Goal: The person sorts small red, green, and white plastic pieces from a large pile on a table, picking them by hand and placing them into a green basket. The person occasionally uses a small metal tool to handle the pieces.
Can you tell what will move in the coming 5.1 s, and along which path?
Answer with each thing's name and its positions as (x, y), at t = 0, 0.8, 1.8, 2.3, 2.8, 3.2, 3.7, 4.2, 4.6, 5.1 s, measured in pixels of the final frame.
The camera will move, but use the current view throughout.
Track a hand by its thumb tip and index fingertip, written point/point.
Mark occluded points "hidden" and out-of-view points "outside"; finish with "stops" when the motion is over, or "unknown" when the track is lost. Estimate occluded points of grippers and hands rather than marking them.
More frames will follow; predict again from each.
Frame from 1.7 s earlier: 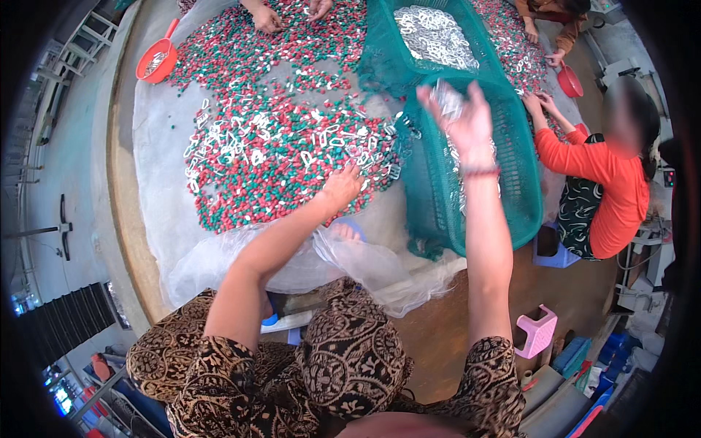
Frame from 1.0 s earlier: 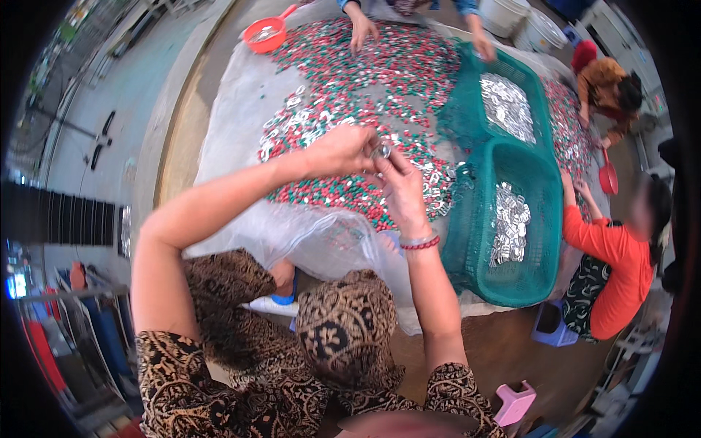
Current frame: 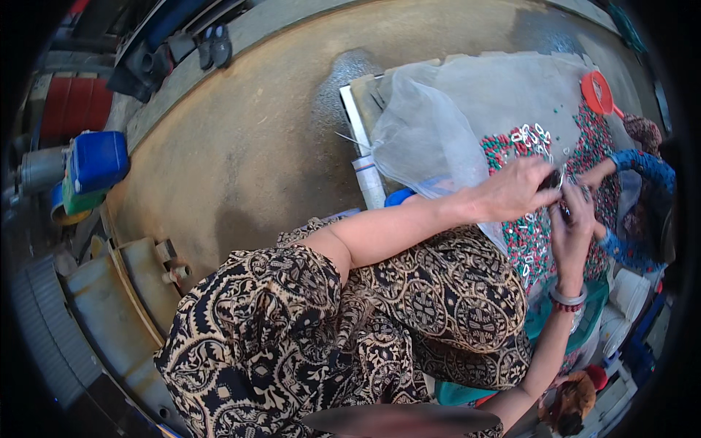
tied stack of silver metal buckles: (559, 180) (546, 148) (546, 174) (546, 178) (546, 179) (548, 183) (550, 185) (553, 187) (552, 195) (549, 198)
left hand: (555, 197)/(549, 179) (547, 160)/(542, 134) (547, 170)/(534, 159) (539, 169)/(539, 161) (543, 174)/(540, 159) (525, 207)/(528, 184) (525, 211)/(529, 186) (539, 213)/(542, 190) (533, 215)/(551, 187) (537, 216)/(534, 195)
right hand: (556, 206)/(563, 177) (533, 168)/(549, 147) (538, 184)/(542, 170) (560, 169)/(548, 169) (560, 171)/(552, 164) (551, 180)/(555, 179) (542, 187)/(546, 192) (546, 202)/(554, 180) (550, 209)/(556, 185) (557, 201)/(560, 181)

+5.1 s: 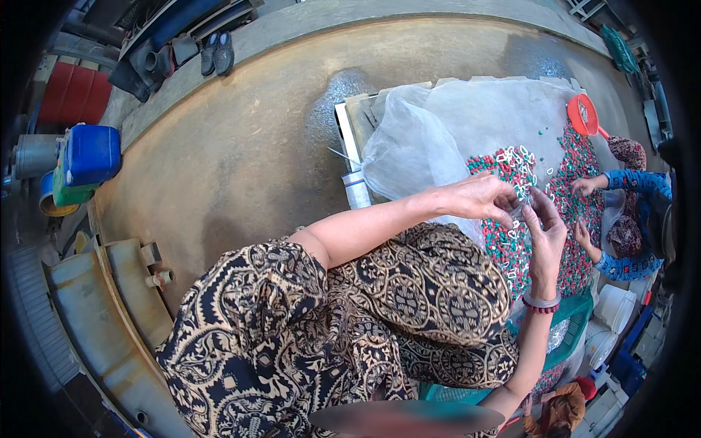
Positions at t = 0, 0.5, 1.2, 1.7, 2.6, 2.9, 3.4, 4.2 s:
tied stack of silver metal buckles: (522, 204) (560, 224) (559, 216) (583, 243) (556, 244) (554, 238) (557, 235) (560, 237)
dark metal pliers: (371, 119) (346, 116) (309, 112) (534, 188) (534, 238) (531, 233) (534, 230) (538, 229)
left hand: (510, 220)/(508, 202) (367, 137)/(353, 140) (314, 119)/(314, 112) (527, 192)/(533, 155) (529, 242)/(532, 231) (526, 236)/(530, 226) (532, 237)/(528, 229) (533, 232)/(526, 223)
right hand: (530, 205)/(533, 188) (560, 232)/(561, 212) (560, 230)/(561, 208) (591, 241)/(583, 226) (569, 245)/(564, 233) (568, 239)/(563, 221) (573, 242)/(565, 220) (565, 236)/(559, 223)

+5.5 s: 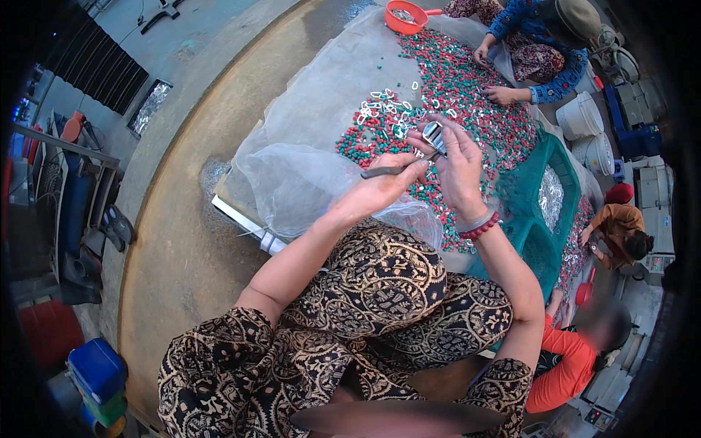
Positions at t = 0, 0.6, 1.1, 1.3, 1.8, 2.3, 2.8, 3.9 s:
tied stack of silver metal buckles: (435, 138) (431, 142) (428, 149) (435, 149) (423, 132) (415, 156) (411, 144) (439, 138)
dark metal pliers: (396, 169) (403, 177) (388, 171) (394, 176) (401, 164) (390, 171) (378, 178) (370, 172)
left hand: (425, 167)/(418, 176) (417, 170)/(412, 168) (415, 168)/(410, 187) (422, 173)/(420, 183) (416, 157)/(412, 168) (406, 171)/(402, 191) (404, 171)/(400, 182) (391, 160)/(391, 165)
right hand: (449, 125)/(430, 117) (449, 125)/(422, 121) (452, 119)/(417, 126) (453, 118)/(427, 127) (447, 107)/(417, 113) (409, 140)/(399, 140) (415, 162)/(405, 124) (464, 121)/(442, 122)

